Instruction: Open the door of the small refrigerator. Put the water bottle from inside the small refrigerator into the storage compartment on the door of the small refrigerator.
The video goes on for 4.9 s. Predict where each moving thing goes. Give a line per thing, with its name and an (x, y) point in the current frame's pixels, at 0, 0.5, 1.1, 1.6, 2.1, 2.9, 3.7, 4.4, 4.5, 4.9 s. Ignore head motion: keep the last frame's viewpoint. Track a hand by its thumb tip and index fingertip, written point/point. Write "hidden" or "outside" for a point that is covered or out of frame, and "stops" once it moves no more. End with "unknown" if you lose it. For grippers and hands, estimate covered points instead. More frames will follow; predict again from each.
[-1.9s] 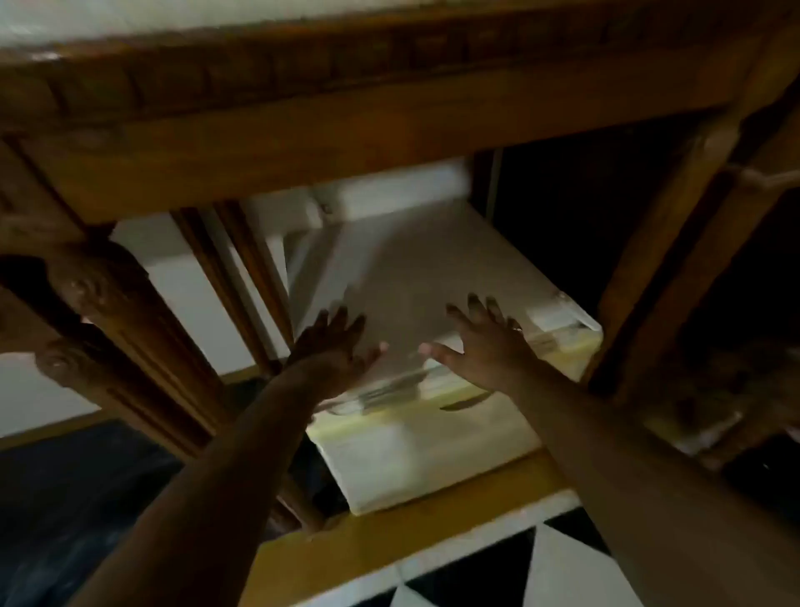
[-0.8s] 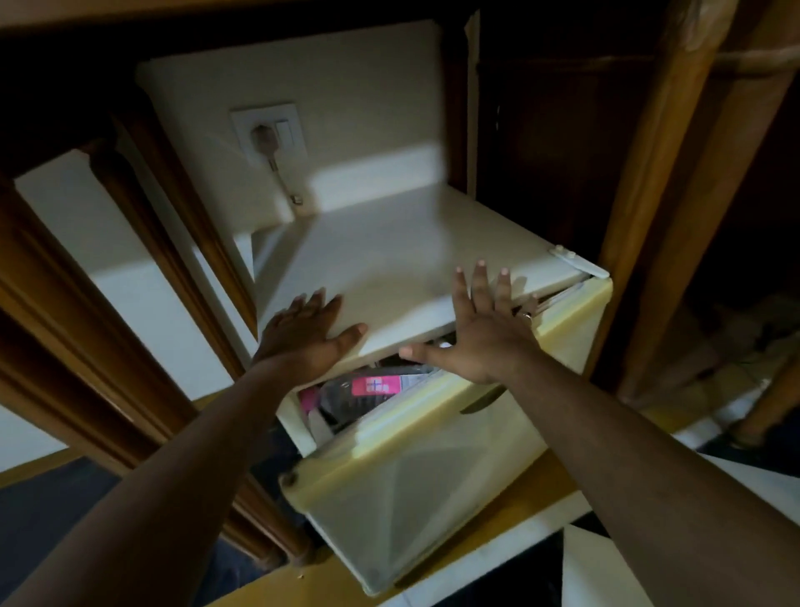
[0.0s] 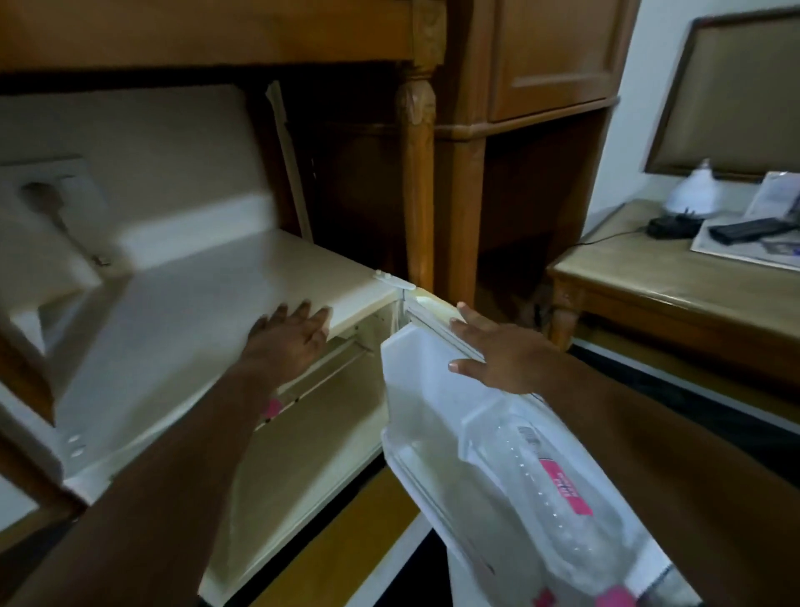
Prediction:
white mini fridge door: (512, 469) (547, 444) (550, 416) stops
clear water bottle with pink cap: (556, 494) (556, 494) (587, 421) (471, 334) (425, 409) (429, 418) stops
clear water bottle with pink cap: (488, 538) (488, 538) (488, 538) (488, 538) (488, 538) hidden (523, 498) (463, 439) stops
left hand: (323, 329)/(326, 305) (341, 312)/(342, 290) (344, 311)/(342, 288) (345, 312)/(342, 289) (344, 313)/(342, 290) (345, 312)/(342, 289) (346, 312)/(342, 288) (346, 312)/(344, 290) (345, 307)/(342, 287) (348, 303)/(342, 284)
right hand: (452, 362)/(453, 316) (478, 346)/(479, 310) (590, 463)/(607, 412) (489, 361)/(470, 316) (428, 416)/(421, 390) (423, 414)/(440, 390) (559, 526)/(555, 481) (460, 423)/(466, 407) (460, 422)/(468, 405) (344, 437)/(368, 410)

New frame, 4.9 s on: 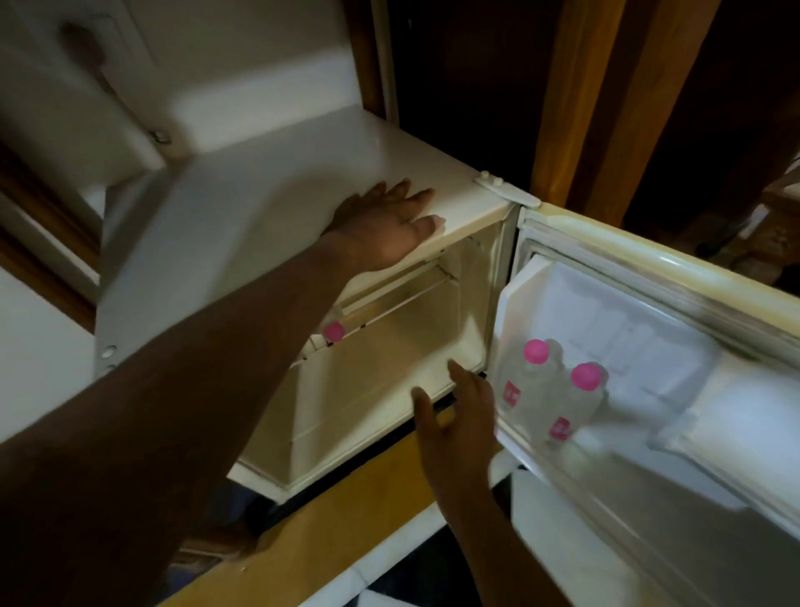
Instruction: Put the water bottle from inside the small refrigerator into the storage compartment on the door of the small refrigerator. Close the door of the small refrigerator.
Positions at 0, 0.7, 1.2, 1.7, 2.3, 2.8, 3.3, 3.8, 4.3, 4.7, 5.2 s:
white mini fridge door: (675, 394) (675, 394) (675, 394) (675, 394) (675, 394) (675, 394) (675, 394) (774, 469) (701, 529) (439, 573) (309, 444)
clear water bottle with pink cap: (328, 324) (355, 319) (491, 369) (606, 446) (604, 456) (621, 457) (618, 464) (623, 472) (623, 472) hidden hidden
left hand: (437, 218)/(431, 188) (442, 214)/(439, 182) (436, 217)/(427, 187) (436, 218)/(429, 188) (436, 217)/(428, 185) (436, 217)/(429, 185) (436, 216)/(429, 184) (438, 217)/(425, 185) (363, 235)/(337, 203) (258, 276)/(227, 237) (231, 297)/(198, 253)
right hand: (411, 393)/(445, 364) (356, 335)/(370, 328) (516, 311)/(513, 306) (585, 376)/(596, 370) (579, 394)/(603, 367) (598, 399)/(616, 378) (595, 416)/(582, 345) (684, 314)/(718, 233) (642, 380)/(649, 292) (479, 364)/(477, 301) (333, 300)/(341, 241)

